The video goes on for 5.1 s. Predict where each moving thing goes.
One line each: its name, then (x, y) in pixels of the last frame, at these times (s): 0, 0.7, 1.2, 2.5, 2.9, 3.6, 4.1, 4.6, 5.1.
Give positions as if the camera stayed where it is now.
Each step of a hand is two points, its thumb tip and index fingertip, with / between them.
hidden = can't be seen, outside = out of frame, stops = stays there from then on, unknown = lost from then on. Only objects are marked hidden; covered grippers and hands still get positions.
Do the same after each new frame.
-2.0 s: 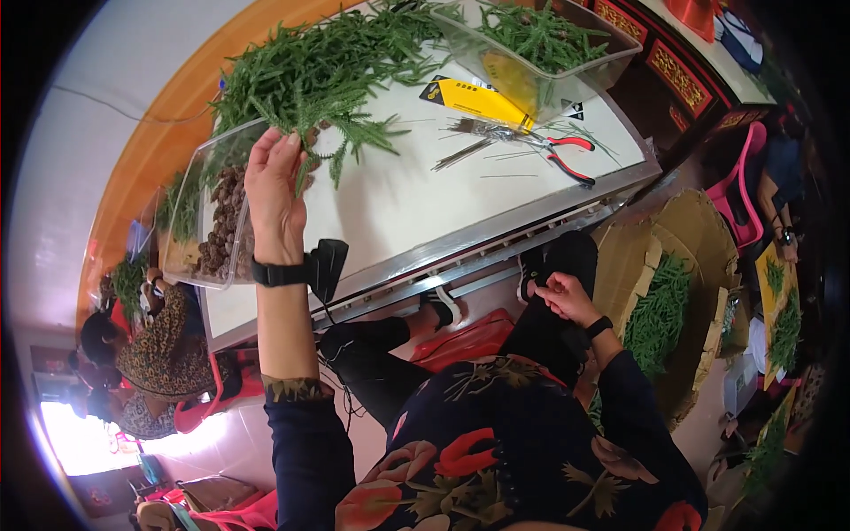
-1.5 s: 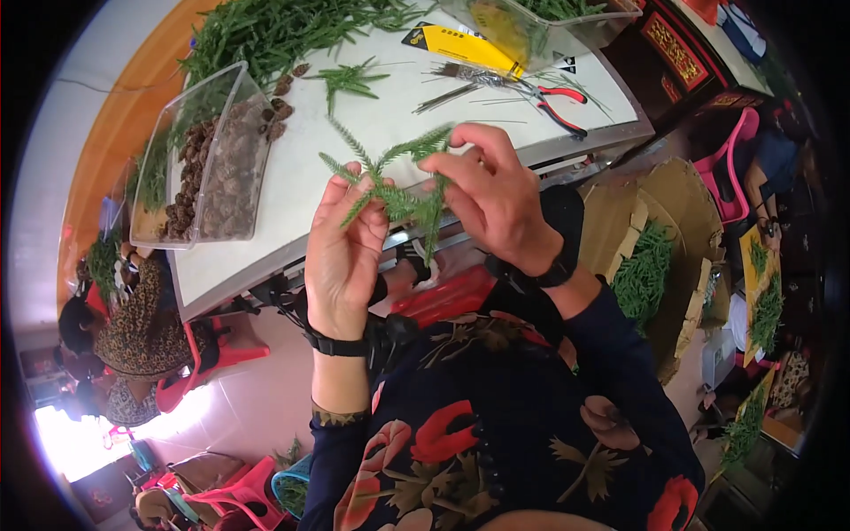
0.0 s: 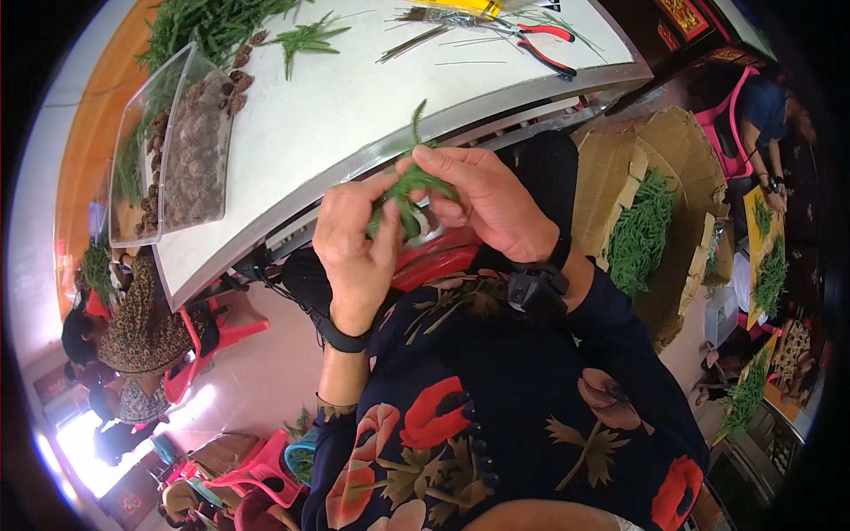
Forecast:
small green sprig wreath: (410, 178) (392, 189) (389, 197) (422, 163) (404, 161) (405, 176) (404, 171) (406, 181) (409, 156)
left hand: (390, 199)/(389, 185) (361, 179)/(365, 176) (359, 179)/(356, 176) (395, 170)/(406, 158) (383, 172)/(393, 161) (368, 180)/(372, 172) (375, 184)/(373, 174) (375, 186)/(377, 175) (404, 203)/(401, 178)
right hand: (426, 151)/(407, 173) (427, 178)/(420, 179) (426, 189)/(421, 197) (435, 195)/(439, 183) (456, 173)/(458, 152) (427, 183)/(434, 191) (425, 187)/(423, 185) (423, 202)/(423, 186) (420, 179)/(399, 170)

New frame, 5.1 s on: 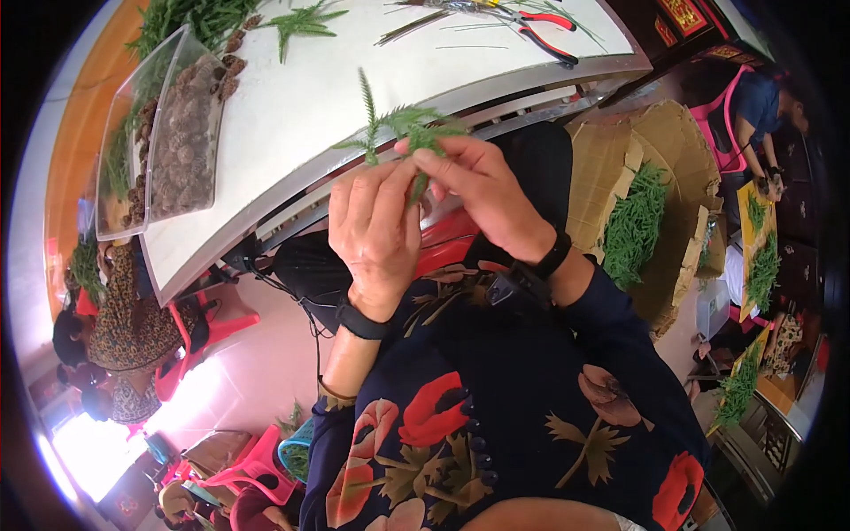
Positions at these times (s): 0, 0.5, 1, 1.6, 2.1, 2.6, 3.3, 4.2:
small green sprig wreath: (410, 137) (418, 149) (417, 157) (410, 127) (418, 134) (421, 150) (381, 175) (319, 123)
left hand: (403, 186)/(403, 159) (378, 168)/(383, 162) (371, 149)/(380, 143) (393, 172)/(403, 169) (381, 178)/(384, 161) (408, 181)/(412, 161) (347, 154)/(359, 164) (306, 115)/(290, 107)
right hand: (422, 160)/(399, 151) (445, 150)/(418, 146) (444, 133)/(425, 133) (444, 143)/(427, 141) (447, 148)/(433, 151) (452, 143)/(439, 156) (447, 129)/(443, 123) (421, 25)/(421, 27)

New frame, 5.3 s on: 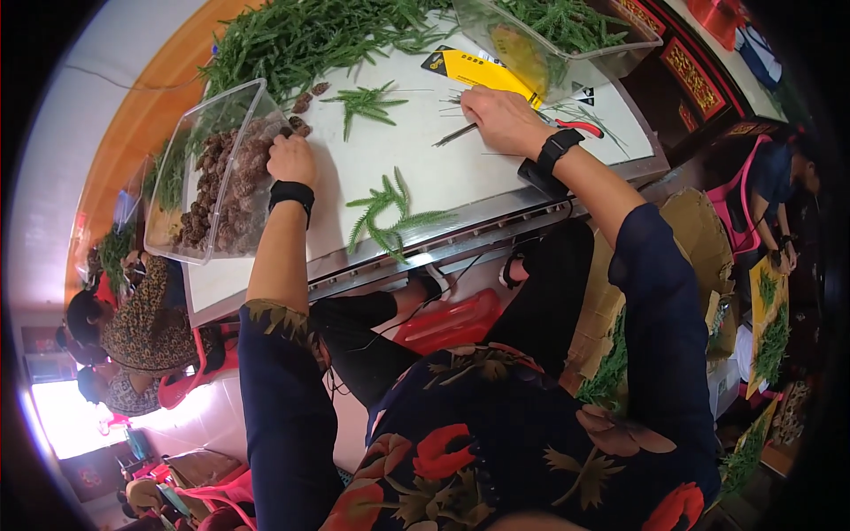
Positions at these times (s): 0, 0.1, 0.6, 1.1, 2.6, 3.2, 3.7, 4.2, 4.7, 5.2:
small brown pine cone: hidden hidden hidden (326, 205) (376, 246) (368, 257) (379, 262) (392, 268) (403, 279) (389, 297)
thin floral wire: hidden hidden hidden hidden hidden (393, 255) (365, 259) (376, 261) (411, 264) (397, 274)
left hand: (299, 143)/(294, 146) (298, 144)/(294, 146) (296, 150)/(294, 142) (330, 211)/(319, 179) (363, 254)/(370, 223) (347, 261)/(360, 236) (348, 261)/(371, 240) (361, 265)/(386, 244) (374, 272)/(397, 258) (370, 290)/(384, 284)
right hand: (476, 111)/(476, 113) (477, 105)/(478, 108) (474, 106)/(477, 106) (476, 121)/(472, 117) (407, 245)/(405, 235) (412, 256)/(411, 250) (412, 257)/(410, 253) (420, 245)/(417, 239) (424, 256)/(424, 254) (429, 249)/(427, 243)

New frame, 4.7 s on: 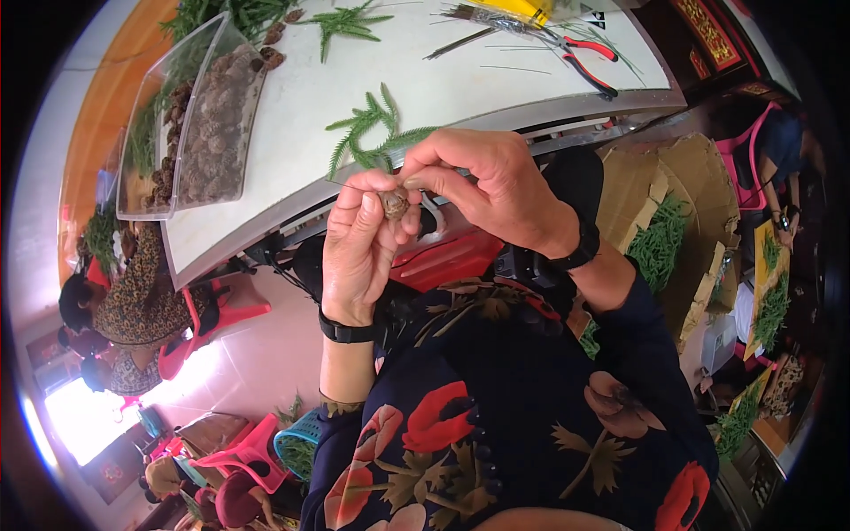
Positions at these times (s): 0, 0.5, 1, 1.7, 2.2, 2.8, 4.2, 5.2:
small brown pine cone: (393, 202) (378, 223) (375, 213) (390, 202) (402, 193) hidden hidden (397, 238)
thin floral wire: (402, 185) (386, 198) (370, 190) (381, 181) (390, 164) hidden hidden (396, 228)
left hand: (358, 196)/(385, 179) (355, 219)/(371, 210) (364, 206)/(358, 192) (381, 210)/(366, 184) (390, 198)/(415, 193) (414, 205)/(431, 207) (364, 206)/(371, 219) (387, 227)/(403, 240)
right hand: (418, 174)/(418, 171) (424, 165)/(421, 158) (375, 182)/(368, 173) (385, 196)/(388, 197) (397, 175)/(390, 172) (475, 205)/(469, 202) (428, 185)/(430, 178) (413, 223)/(405, 216)

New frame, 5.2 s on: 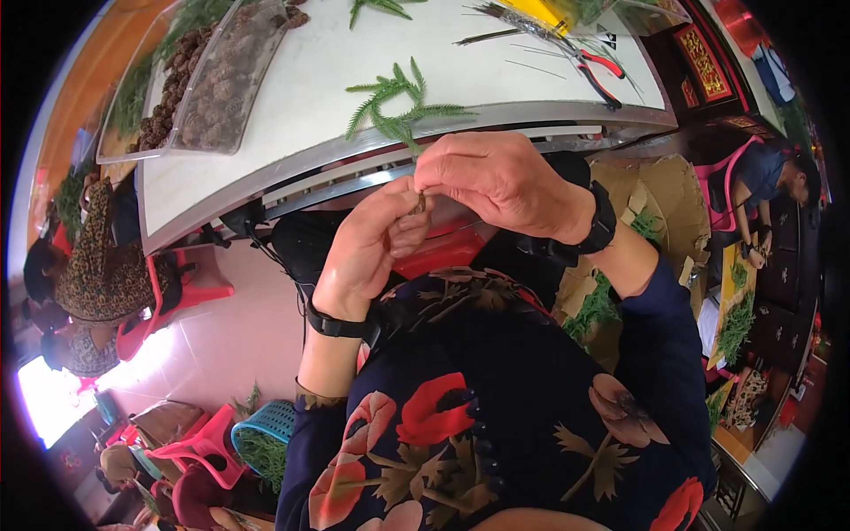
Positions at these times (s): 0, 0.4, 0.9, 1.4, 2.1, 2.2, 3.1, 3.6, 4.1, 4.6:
small green sprig wreath: (396, 106) (396, 106) (396, 106) (396, 106) (396, 106) (396, 106) (397, 112) (401, 118) (407, 132) (425, 133)
small brown pine cone: (417, 203) (430, 194) (419, 187) (422, 187) (426, 186) (429, 185) (490, 203) (479, 187) (453, 182) (454, 173)
thin floral wire: (420, 192) (428, 184) (425, 177) (428, 177) (432, 176) (434, 176) (491, 181) (483, 166) (459, 160) (458, 149)
left hand: (410, 190)/(422, 207) (420, 190)/(430, 204) (423, 187)/(425, 187) (440, 202)/(451, 211) (432, 187)/(437, 201) (434, 188)/(435, 202) (375, 97)/(371, 90) (386, 118)/(374, 115) (395, 140)/(384, 131) (398, 134)/(395, 124)
right hand: (439, 189)/(433, 180) (443, 188)/(440, 181) (453, 173)/(450, 160) (460, 190)/(447, 183) (449, 181)/(437, 183) (449, 181)/(438, 184) (503, 182)/(490, 185) (497, 171)/(484, 177) (473, 153)/(458, 162) (467, 150)/(459, 150)

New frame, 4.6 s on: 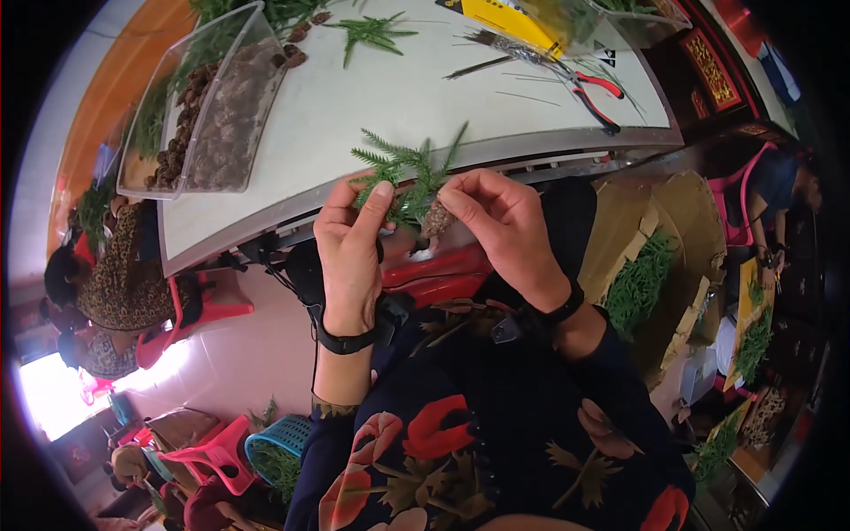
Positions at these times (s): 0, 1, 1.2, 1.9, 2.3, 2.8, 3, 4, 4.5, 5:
small green sprig wreath: (409, 179) (422, 204) (421, 208) (432, 214) (449, 199) (437, 200) (438, 202) (441, 207) (446, 214) (439, 213)
small brown pine cone: (436, 219) (447, 226) (450, 229) (459, 239) hidden hidden hidden (460, 215) (474, 214) (502, 211)
left hand: (383, 182)/(382, 171) (415, 199)/(407, 183) (413, 205)/(411, 189) (416, 201)/(415, 186) (425, 200)/(425, 194) (421, 206)/(425, 206) (430, 204)/(434, 208) (419, 202)/(426, 209) (414, 200)/(427, 207) (400, 203)/(406, 193)
right hand: (447, 197)/(442, 195) (454, 205)/(459, 200) (456, 202)/(462, 196) (469, 204)/(475, 202) (484, 189)/(490, 186) (471, 199)/(477, 197) (468, 200)/(474, 198) (463, 223)/(465, 203) (470, 221)/(474, 202) (499, 223)/(502, 201)

